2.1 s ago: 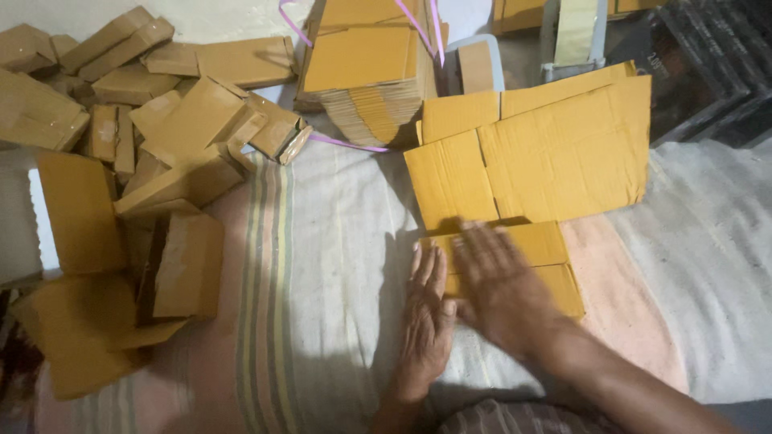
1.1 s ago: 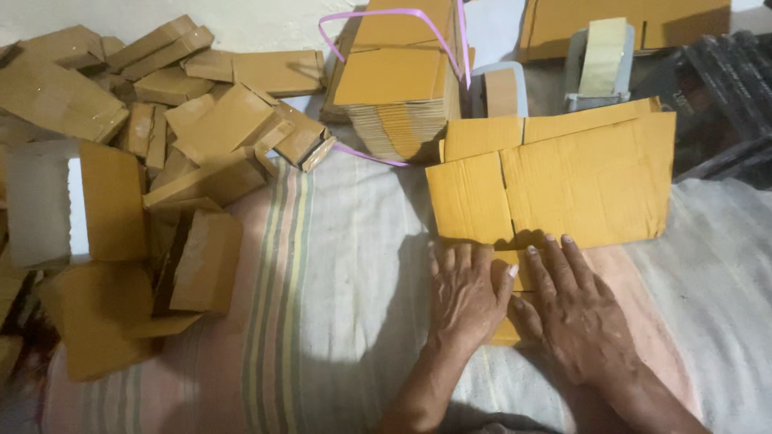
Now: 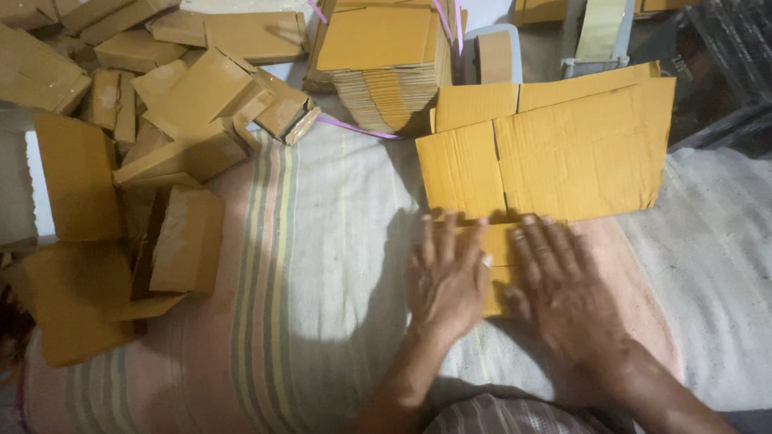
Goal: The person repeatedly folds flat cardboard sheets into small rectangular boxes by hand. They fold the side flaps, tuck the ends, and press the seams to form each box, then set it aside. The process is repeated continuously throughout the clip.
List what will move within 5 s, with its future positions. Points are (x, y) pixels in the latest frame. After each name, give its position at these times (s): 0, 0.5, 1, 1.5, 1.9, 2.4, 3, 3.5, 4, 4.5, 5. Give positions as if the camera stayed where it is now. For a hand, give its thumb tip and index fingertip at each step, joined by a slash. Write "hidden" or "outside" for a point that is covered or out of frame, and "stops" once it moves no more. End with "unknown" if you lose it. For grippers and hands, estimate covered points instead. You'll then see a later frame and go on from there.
left hand: (482, 256)/(471, 219) (459, 287)/(443, 248) (519, 273)/(514, 232) (481, 248)/(460, 216) (471, 254)/(414, 225) (445, 253)/(426, 227) (461, 270)/(427, 235) (447, 245)/(428, 231) (473, 249)/(439, 221) (485, 246)/(452, 226) (488, 254)/(452, 226)
right hand: (513, 330)/(496, 256) (520, 297)/(533, 235) (524, 295)/(535, 239) (517, 284)/(526, 228) (510, 267)/(535, 217) (464, 275)/(479, 222) (534, 272)/(575, 212) (458, 265)/(469, 214) (494, 251)/(530, 205) (498, 264)/(545, 210) (509, 254)/(541, 213)

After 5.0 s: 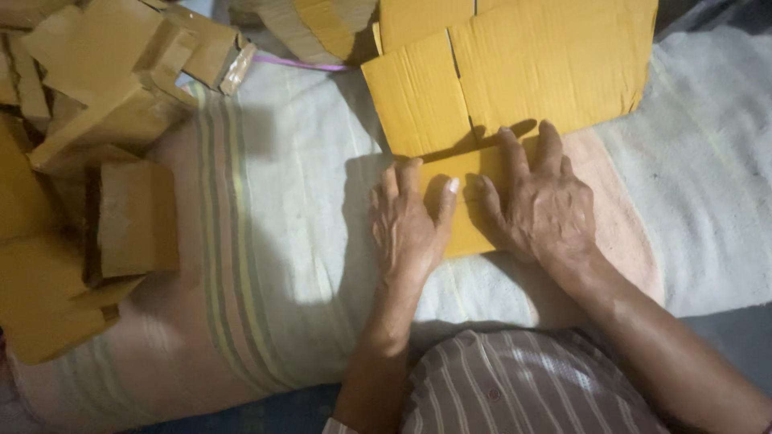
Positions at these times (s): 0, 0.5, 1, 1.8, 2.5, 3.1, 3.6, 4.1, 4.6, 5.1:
yellow-brown cardboard box: (489, 200) (491, 201) (487, 199) (483, 200) (468, 201) (470, 201) (474, 199) (470, 179) (480, 224) (474, 219)
left hand: (456, 184)/(415, 158) (449, 183)/(416, 161) (450, 180)/(418, 169) (437, 173)/(418, 167) (451, 248)/(411, 186) (475, 261)/(407, 173) (469, 261)/(415, 168) (441, 233)/(409, 152) (422, 214)/(380, 171) (404, 193)/(396, 172)
right hand: (479, 181)/(512, 129) (483, 178)/(509, 129) (512, 167)/(509, 132) (516, 167)/(517, 138) (469, 213)/(497, 138) (472, 221)/(484, 148) (481, 220)/(489, 145) (506, 243)/(484, 184) (509, 215)/(506, 148) (480, 212)/(487, 147)

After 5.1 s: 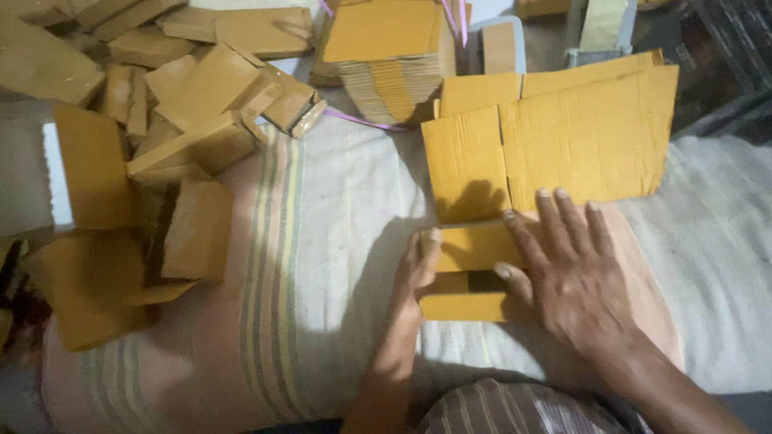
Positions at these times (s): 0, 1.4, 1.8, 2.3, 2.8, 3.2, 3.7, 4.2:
yellow-brown cardboard box: (504, 271) (504, 272) (496, 252) hidden hidden hidden hidden hidden
yellow-brown cardboard box blank: (550, 148) (550, 148) (550, 148) (550, 148) (550, 148) (534, 157) (482, 274) (486, 295)
left hand: (440, 241)/(431, 223) (444, 242)/(426, 232) (389, 261)/(418, 243) (418, 248)/(433, 242) (429, 194)/(409, 179) (422, 189)/(415, 177) (449, 286)/(462, 238) (490, 394)/(452, 277)
right hand: (514, 262)/(524, 208) (548, 253)/(573, 209) (551, 261)/(565, 222) (410, 348)/(396, 263) (590, 179)/(633, 139) (644, 168)/(648, 159) (556, 244)/(526, 230) (540, 287)/(531, 236)

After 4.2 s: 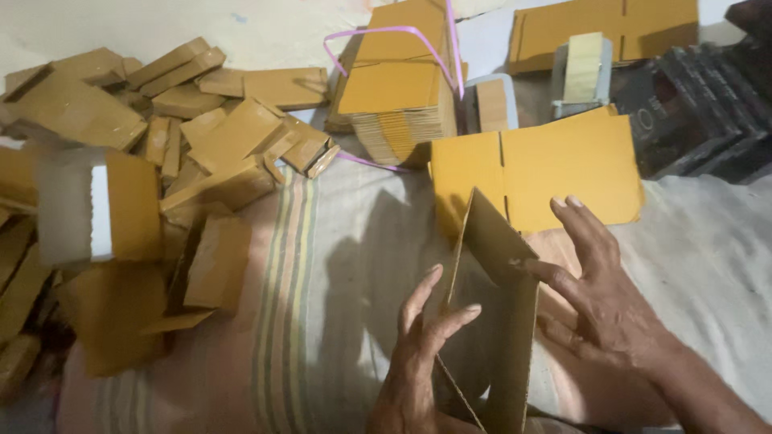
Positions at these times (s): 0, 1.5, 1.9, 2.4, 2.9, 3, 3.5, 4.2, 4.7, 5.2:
yellow-brown cardboard box blank: (487, 319) (476, 264) (476, 271) (483, 276) (487, 270) (486, 269) (487, 269) (488, 273) (486, 273) (493, 272)
left hand: (494, 414)/(456, 303) (424, 272)/(411, 245) (429, 272)/(403, 239) (400, 285)/(411, 247) (418, 294)/(421, 278) (411, 291)/(424, 276) (398, 292)/(421, 275) (499, 226)/(488, 224) (459, 250)/(451, 229) (459, 231)/(448, 235)
right hand: (541, 316)/(528, 266) (525, 262)/(536, 220) (529, 254)/(537, 208) (438, 285)/(440, 235) (479, 265)/(494, 209) (493, 262)/(508, 206) (419, 288)/(419, 236) (503, 272)/(518, 219) (484, 253)/(495, 225) (504, 235)/(522, 220)

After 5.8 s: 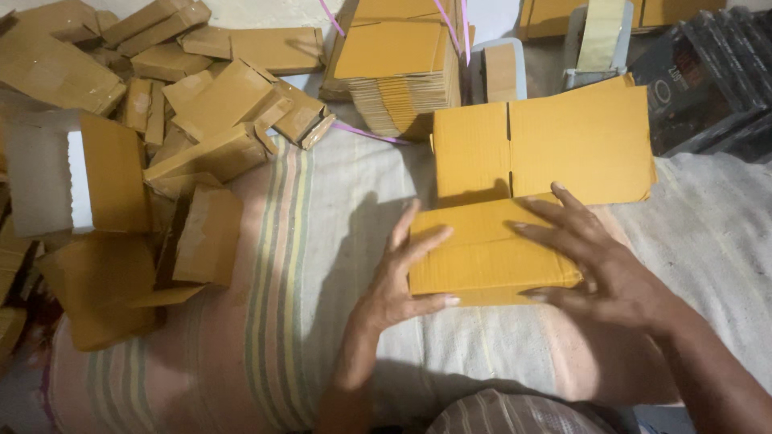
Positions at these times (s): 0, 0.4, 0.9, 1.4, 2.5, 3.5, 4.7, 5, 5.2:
yellow-brown cardboard box blank: (495, 251) (485, 245) (505, 249) (510, 230) (513, 239) (505, 243) (508, 256) stops
left hand: (458, 304)/(448, 232) (419, 222)/(437, 211) (417, 209)/(438, 209) (447, 199)/(434, 192) (451, 222)/(443, 197) (450, 229)/(436, 201) (488, 218)/(480, 230) stops
right hand: (528, 300)/(514, 222) (573, 281)/(556, 174) (564, 242)/(579, 211) (554, 225)/(571, 191) (522, 254)/(534, 205) (496, 236)/(516, 188) (493, 224)/(497, 206) stops

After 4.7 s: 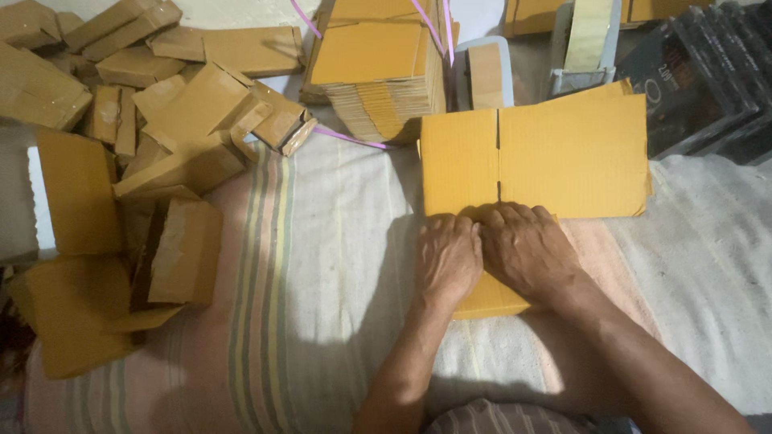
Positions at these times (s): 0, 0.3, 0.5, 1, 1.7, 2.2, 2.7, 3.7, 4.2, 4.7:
left hand: (475, 226)/(468, 237) (476, 227)/(467, 238) (477, 227)/(468, 237) (476, 226)/(469, 237) (475, 231)/(469, 237) (468, 227)/(458, 223) (542, 318)/(508, 241) (556, 315)/(517, 225) (504, 326)/(473, 233) (477, 318)/(464, 251)
right hand: (481, 234)/(485, 214) (482, 236)/(487, 216) (482, 235)/(488, 216) (478, 235)/(487, 216) (482, 241)/(482, 216) (498, 234)/(502, 210) (526, 235)/(530, 204) (528, 237)/(529, 210) (500, 320)/(512, 222) (559, 299)/(530, 250)

